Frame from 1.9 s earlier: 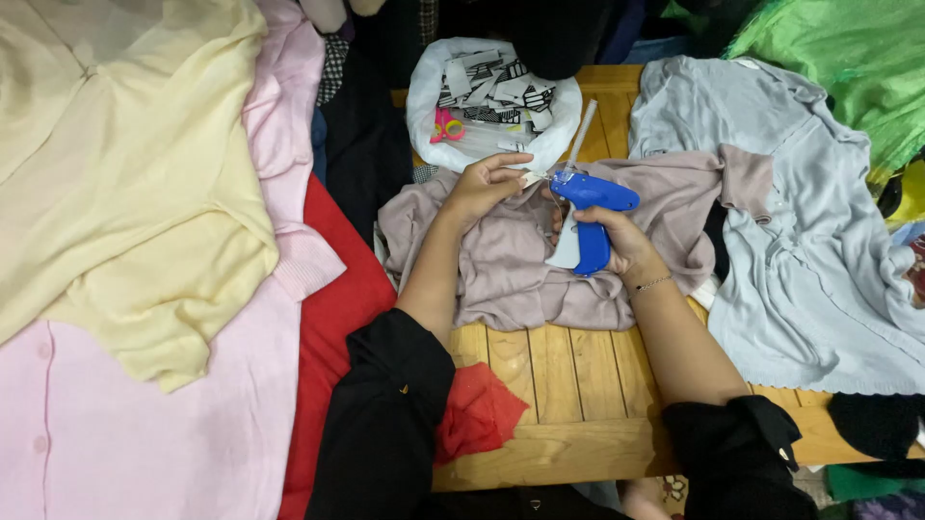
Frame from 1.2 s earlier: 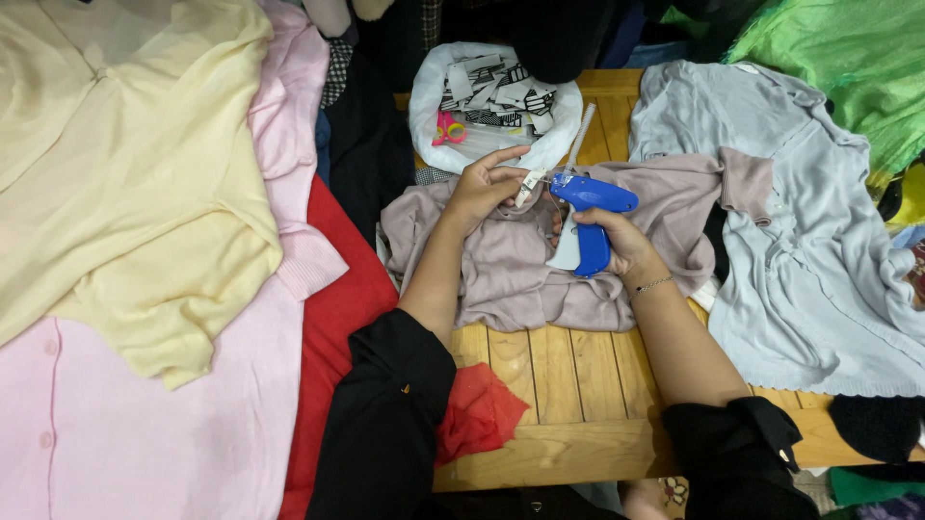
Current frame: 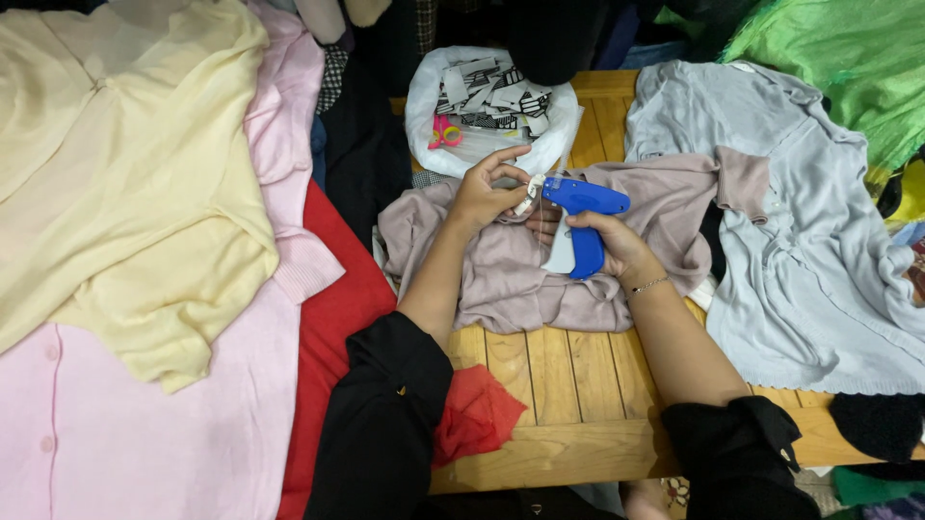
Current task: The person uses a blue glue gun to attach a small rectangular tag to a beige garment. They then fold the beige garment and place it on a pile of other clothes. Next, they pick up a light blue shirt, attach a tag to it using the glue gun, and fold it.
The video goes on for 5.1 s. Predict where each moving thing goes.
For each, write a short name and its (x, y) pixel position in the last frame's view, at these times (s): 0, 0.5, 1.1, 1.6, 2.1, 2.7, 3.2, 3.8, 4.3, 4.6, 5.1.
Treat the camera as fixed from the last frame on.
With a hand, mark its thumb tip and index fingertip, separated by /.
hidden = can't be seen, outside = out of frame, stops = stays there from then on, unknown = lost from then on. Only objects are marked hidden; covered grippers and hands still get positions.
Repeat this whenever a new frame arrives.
left hand: (526, 192)/(526, 148) (525, 190)/(528, 152) (542, 187)/(535, 176) (551, 193)/(549, 181) (550, 192)/(549, 182) (549, 192)/(550, 183) (548, 195)/(549, 184) (549, 194)/(550, 183) (537, 180)/(539, 175) (536, 172)/(538, 176) (534, 173)/(532, 179)
right hand: (561, 217)/(537, 212) (562, 219)/(539, 213) (568, 216)/(556, 208) (579, 212)/(549, 220) (576, 206)/(560, 228) (575, 208)/(566, 233) (576, 206)/(570, 231) (576, 205)/(573, 231) (574, 200)/(568, 226) stops

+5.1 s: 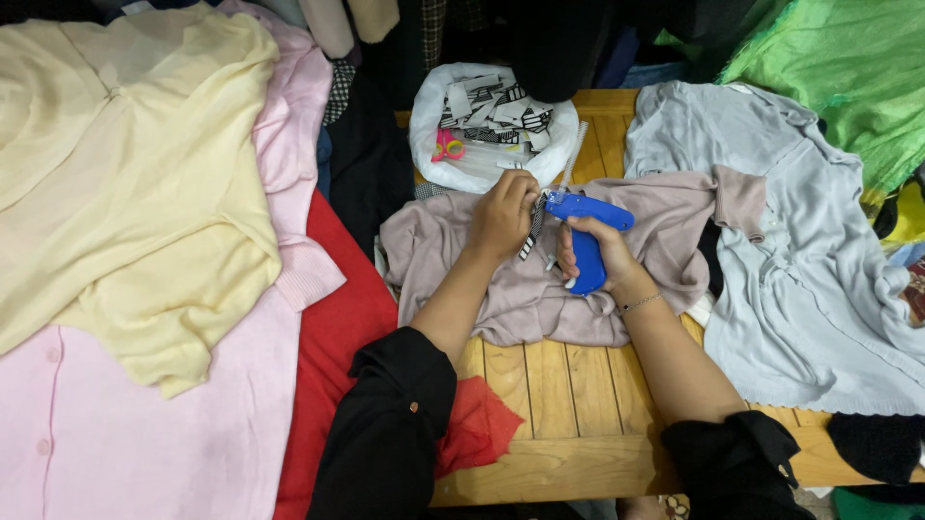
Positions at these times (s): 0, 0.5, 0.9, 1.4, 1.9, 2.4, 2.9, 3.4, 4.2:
black and white striped tag: (532, 231) (531, 229) (530, 228) (532, 228) (533, 229) (498, 202) (512, 212) (513, 215) (520, 226)
left hand: (536, 190)/(534, 195) (531, 187)/(530, 193) (526, 187)/(526, 192) (526, 188)/(526, 194) (530, 189)/(530, 197) (479, 173)/(482, 175) (505, 174)/(510, 170) (504, 175)/(521, 168) (536, 202)/(539, 194)

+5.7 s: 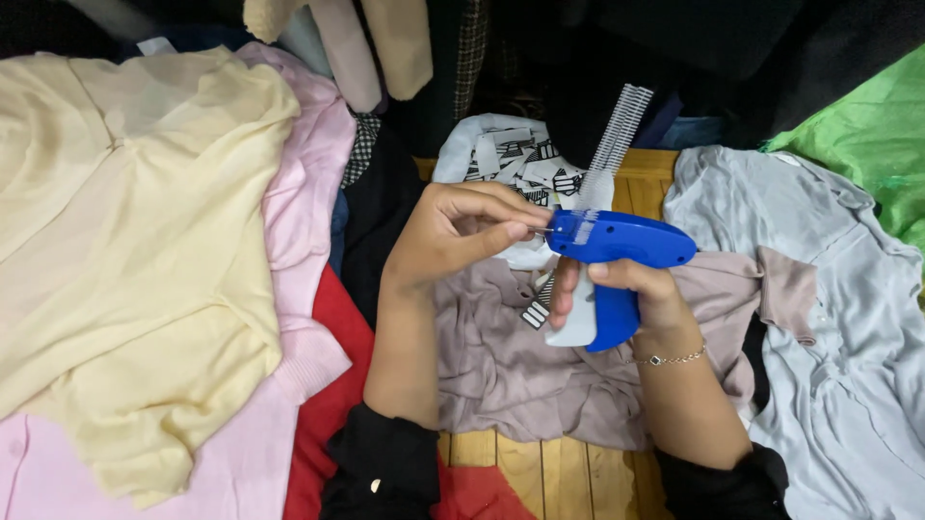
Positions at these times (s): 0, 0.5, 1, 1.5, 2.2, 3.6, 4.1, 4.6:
blue tagging gun: (614, 261) (618, 264) (618, 264) (619, 269) (620, 272) (616, 270) (613, 265) (616, 235)
left hand: (527, 230)/(538, 219) (532, 238)/(541, 226) (529, 239)/(541, 227) (534, 249)/(547, 237) (533, 255)/(543, 242) (529, 248)/(541, 239) (531, 241)/(540, 229) (554, 233)/(540, 164)
right hand: (593, 277)/(561, 287) (594, 284)/(565, 293) (593, 284)/(564, 295) (595, 292)/(567, 300) (595, 299)/(565, 305) (593, 298)/(565, 305) (587, 291)/(558, 300) (572, 243)/(558, 256)

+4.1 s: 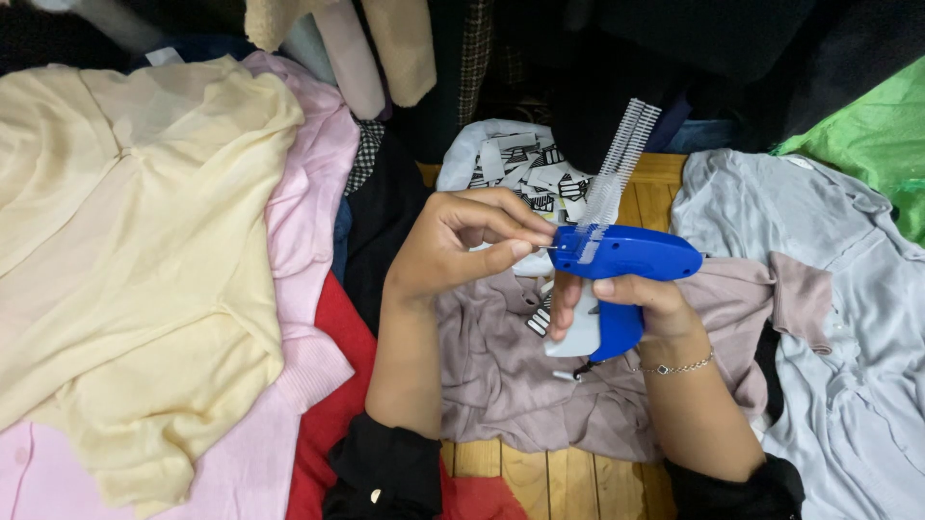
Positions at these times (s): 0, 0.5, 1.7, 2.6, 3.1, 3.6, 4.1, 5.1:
blue tagging gun: (619, 273) (622, 242) (542, 176) (526, 187) (529, 194) stops
beige garment: (556, 376) (556, 376) (556, 376) (556, 376) (556, 376) (556, 376) (568, 392) (327, 445)
black and white striped tag: (546, 312) (546, 312) (546, 312) (546, 312) (546, 312) (546, 312) (546, 312) (357, 274)
left hand: (534, 249)/(544, 237) (558, 240)/(544, 170) (501, 176)/(483, 172) (494, 188)/(479, 182) (507, 207)/(511, 187) (526, 251)/(509, 241) (500, 357)/(489, 315) (298, 357)/(301, 289)
right hand: (592, 300)/(563, 309) (577, 250)/(563, 263) (599, 221)/(566, 200) (630, 200)/(616, 175) (618, 214)/(638, 193) (597, 286)/(602, 273) (583, 360)/(594, 336) (367, 346)/(346, 327)

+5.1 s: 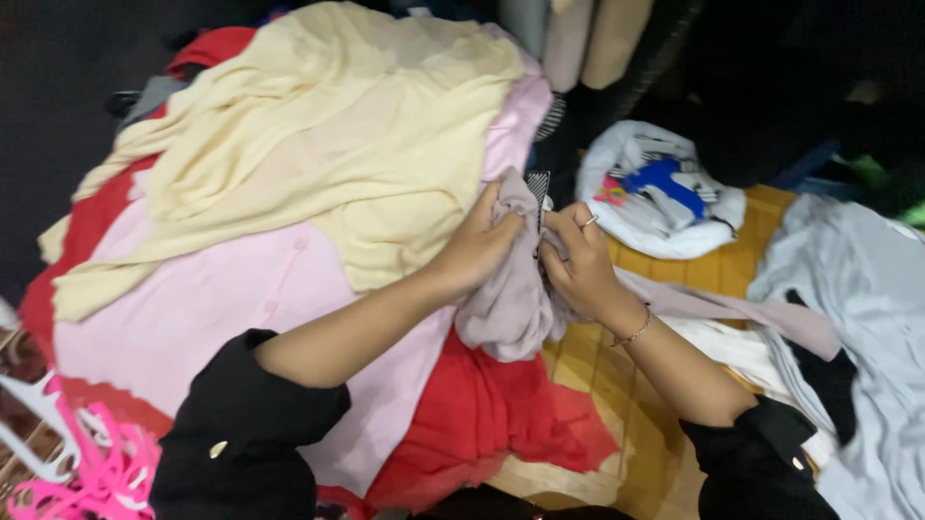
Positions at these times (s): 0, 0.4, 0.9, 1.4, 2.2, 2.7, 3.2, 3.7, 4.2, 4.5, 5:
beige garment: (516, 285) (396, 209) (399, 174) (416, 179) (414, 130) (418, 154) (408, 132) (415, 138) (424, 147) (418, 145) (411, 140)
black and white striped tag: (538, 192) (424, 117) (413, 95) (419, 95) (408, 13) (409, 49) (410, 15) (421, 33) (414, 37) stops
left hand: (522, 215)/(523, 178) (322, 115)/(317, 77) (281, 121)/(263, 101) (290, 113)/(269, 106) outside (327, 69)/(310, 55) (303, 55)/(286, 3) (327, 64)/outside (349, 71)/(338, 36) (318, 52)/(329, 40) (260, 147)/(253, 142)
right hand: (542, 239)/(538, 218) (442, 145)/(442, 126) (429, 128)/(435, 86) (486, 112)/(484, 107) (465, 43)/outside (446, 71)/(467, 5) (457, 59)/outside (460, 59)/(478, 10) (454, 64)/(467, 37) stops

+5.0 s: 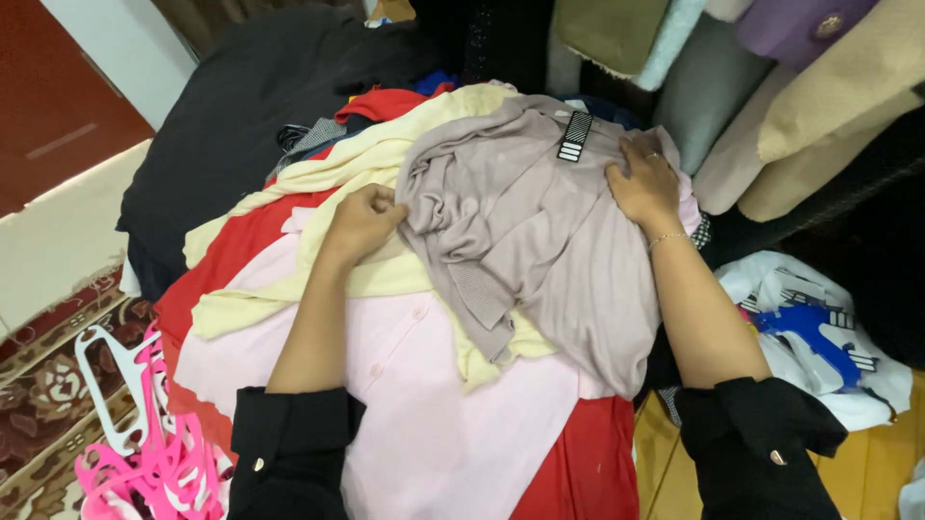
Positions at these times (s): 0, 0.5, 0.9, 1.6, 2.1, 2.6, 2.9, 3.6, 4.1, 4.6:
beige garment: (542, 228) (541, 223) (544, 220) (543, 210) (531, 181) (530, 186) (531, 171) (527, 164) stops
left hand: (404, 210)/(396, 201) (322, 128)/(317, 124) (403, 133)/(401, 102) (417, 226)/(428, 234) (380, 204)/(388, 201) (332, 174)/(339, 171) (373, 176)/(343, 150) (469, 199)/(476, 187) (469, 186)/(463, 170) (443, 164)/(448, 163)
right hand: (608, 163)/(621, 140) (608, 163)/(621, 141) (614, 166)/(623, 141) (501, 302)/(511, 262) (618, 196)/(616, 185) (552, 290)/(557, 261) (639, 195)/(645, 182) (587, 247)/(583, 214) (657, 198)/(652, 192) (605, 210)/(612, 193)

